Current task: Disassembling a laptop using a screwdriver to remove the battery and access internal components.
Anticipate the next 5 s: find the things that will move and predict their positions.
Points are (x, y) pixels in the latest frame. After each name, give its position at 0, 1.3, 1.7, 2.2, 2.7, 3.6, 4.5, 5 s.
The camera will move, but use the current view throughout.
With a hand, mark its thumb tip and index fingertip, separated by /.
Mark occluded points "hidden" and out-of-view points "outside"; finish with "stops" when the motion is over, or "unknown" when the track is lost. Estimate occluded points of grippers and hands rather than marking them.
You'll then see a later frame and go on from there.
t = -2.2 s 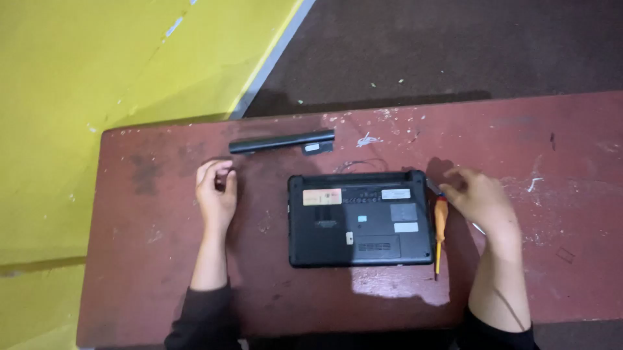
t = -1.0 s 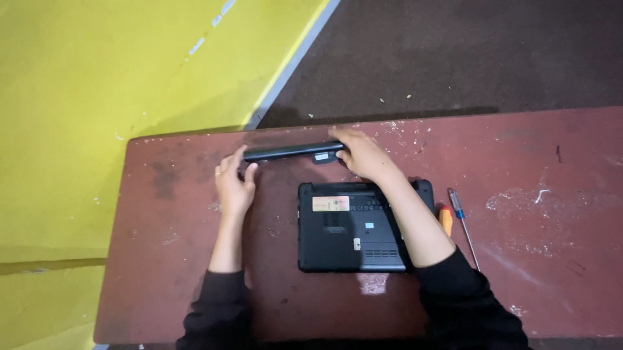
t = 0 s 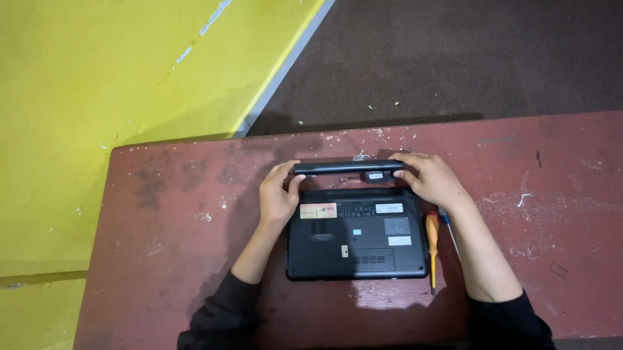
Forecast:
black laptop battery: (348, 168) (350, 182) (352, 183) (349, 183) (346, 187) (348, 197) (350, 202) (350, 206)
left hand: (303, 175)/(300, 162) (304, 190)/(303, 174) (301, 190)/(304, 178) (294, 182)/(305, 179) (305, 186)/(309, 180) (317, 205)/(304, 173) (308, 241)/(306, 215) (319, 243)/(322, 216)
right hand: (394, 175)/(390, 157) (399, 188)/(394, 170) (398, 187)/(395, 171) (396, 179)/(393, 176) (385, 180)/(393, 181) (366, 202)/(386, 190) (324, 210)/(334, 200) (357, 182)/(357, 186)

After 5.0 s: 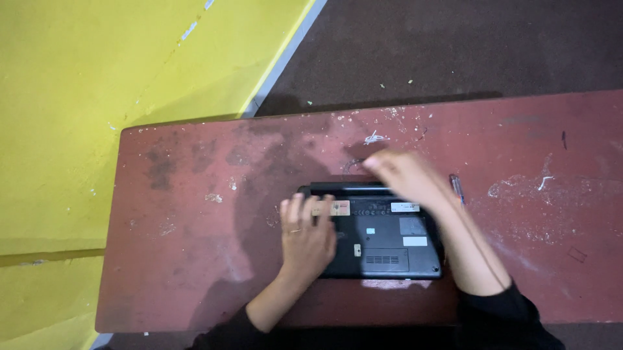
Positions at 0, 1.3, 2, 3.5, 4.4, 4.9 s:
black laptop battery: (360, 189) (359, 187) (296, 144) (300, 150) stops
orange screwdriver with red cap: (438, 219) (438, 219) (438, 219) (485, 213) (471, 240) (457, 235)
left hand: (329, 225)/(331, 198) (416, 231)/(404, 215) (412, 231)/(409, 206) (394, 249)/(395, 214) (383, 257)/(388, 236) (392, 265)/(387, 236)
right hand: (368, 164)/(368, 168) (389, 191)/(380, 179) (326, 147)/(319, 134) (468, 221)/(503, 205) (472, 256)/(506, 252) (442, 255)/(452, 242)

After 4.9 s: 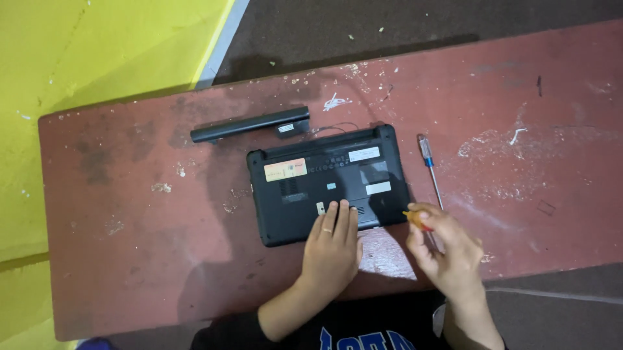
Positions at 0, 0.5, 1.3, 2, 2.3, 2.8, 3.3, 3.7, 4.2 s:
orange screwdriver with red cap: (418, 219) (419, 231) (425, 214) (427, 216) (424, 213) stops
left hand: (363, 239)/(356, 211) (410, 221)/(415, 222) (427, 228)/(424, 202) (424, 225)/(423, 210) (425, 221)/(420, 217) (417, 220)/(414, 216) (418, 221)/(418, 213) (411, 212)/(419, 204) (419, 221)/(418, 204)
right hand: (411, 229)/(420, 215) (417, 234)/(408, 227) (429, 227)/(428, 209) (419, 236)/(425, 209) (435, 222)/(424, 207) (437, 224)/(424, 210) (440, 223)/(422, 206) (436, 221)/(426, 207) (432, 223)/(433, 201)

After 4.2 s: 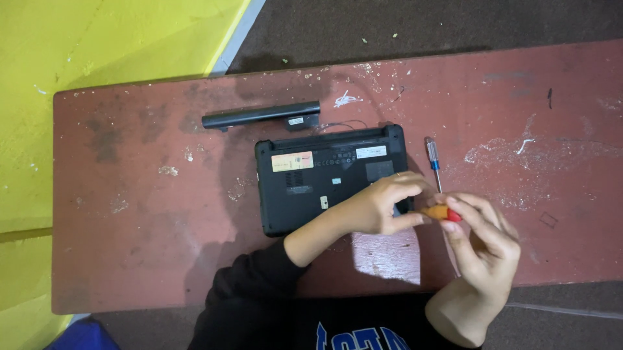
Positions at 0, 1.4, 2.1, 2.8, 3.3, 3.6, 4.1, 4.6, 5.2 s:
orange screwdriver with red cap: (435, 212) (430, 210) (447, 220) (456, 222) (515, 168) (451, 107) (416, 115) (404, 119) (386, 124)
left hand: (431, 222)/(430, 205) (430, 239)/(433, 187) (398, 235)/(413, 205) (409, 220)/(409, 209) (372, 202)/(364, 192) (257, 163)/(247, 167) (226, 163)/(230, 158) (225, 165)/(228, 158) (219, 159)/(221, 157)
right hand: (445, 223)/(447, 202) (447, 217)/(448, 199) (455, 230)/(461, 231) (470, 235)/(481, 237) (552, 160)/(613, 163) (482, 89)/(512, 78) (436, 101)/(455, 92) (422, 103)/(440, 92) (400, 106)/(419, 96)

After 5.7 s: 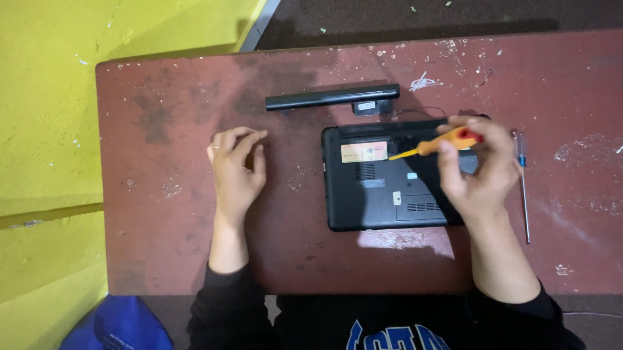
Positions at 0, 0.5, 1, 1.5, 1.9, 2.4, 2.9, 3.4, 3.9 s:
orange screwdriver with red cap: (438, 145) (367, 226) (337, 245) (337, 258) (339, 252) (342, 245) (349, 252) (346, 238) (345, 243)
left hand: (257, 147)/(265, 134) (338, 213)/(339, 171) (336, 215)/(337, 173) (330, 201)/(338, 182) (345, 236)/(349, 239) (355, 257)/(339, 246) (341, 253)/(348, 236) (349, 253)/(352, 226) (351, 249)/(347, 232)
right hand: (449, 142)/(471, 126) (369, 230)/(373, 224) (334, 255)/(327, 258) (341, 293)/(329, 294) (353, 261)/(332, 253) (341, 290)/(324, 274) (341, 274)/(329, 257) (341, 262)/(331, 240) (343, 269)/(335, 255)

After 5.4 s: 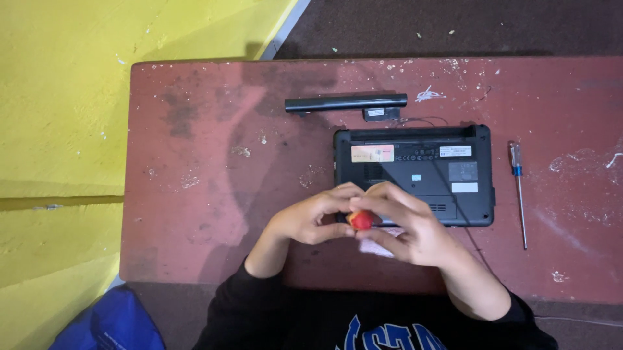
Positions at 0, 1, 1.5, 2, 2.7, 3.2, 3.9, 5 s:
orange screwdriver with red cap: (357, 220) (358, 214) (360, 206) (368, 211) (382, 204) (391, 191) (409, 186) (502, 213)
left hand: (360, 233)/(363, 225) (366, 229)/(356, 211) (364, 229)/(356, 207) (342, 218)/(338, 211) (346, 215)/(342, 211) (288, 155)/(282, 150) (286, 148)/(281, 143) (401, 216)/(404, 194)
right hand: (361, 232)/(355, 204) (363, 225)/(352, 204) (354, 229)/(346, 217) (364, 215)/(359, 210) (390, 201)/(393, 205) (401, 191)/(404, 193) (408, 195)/(423, 172) (497, 206)/(516, 209)

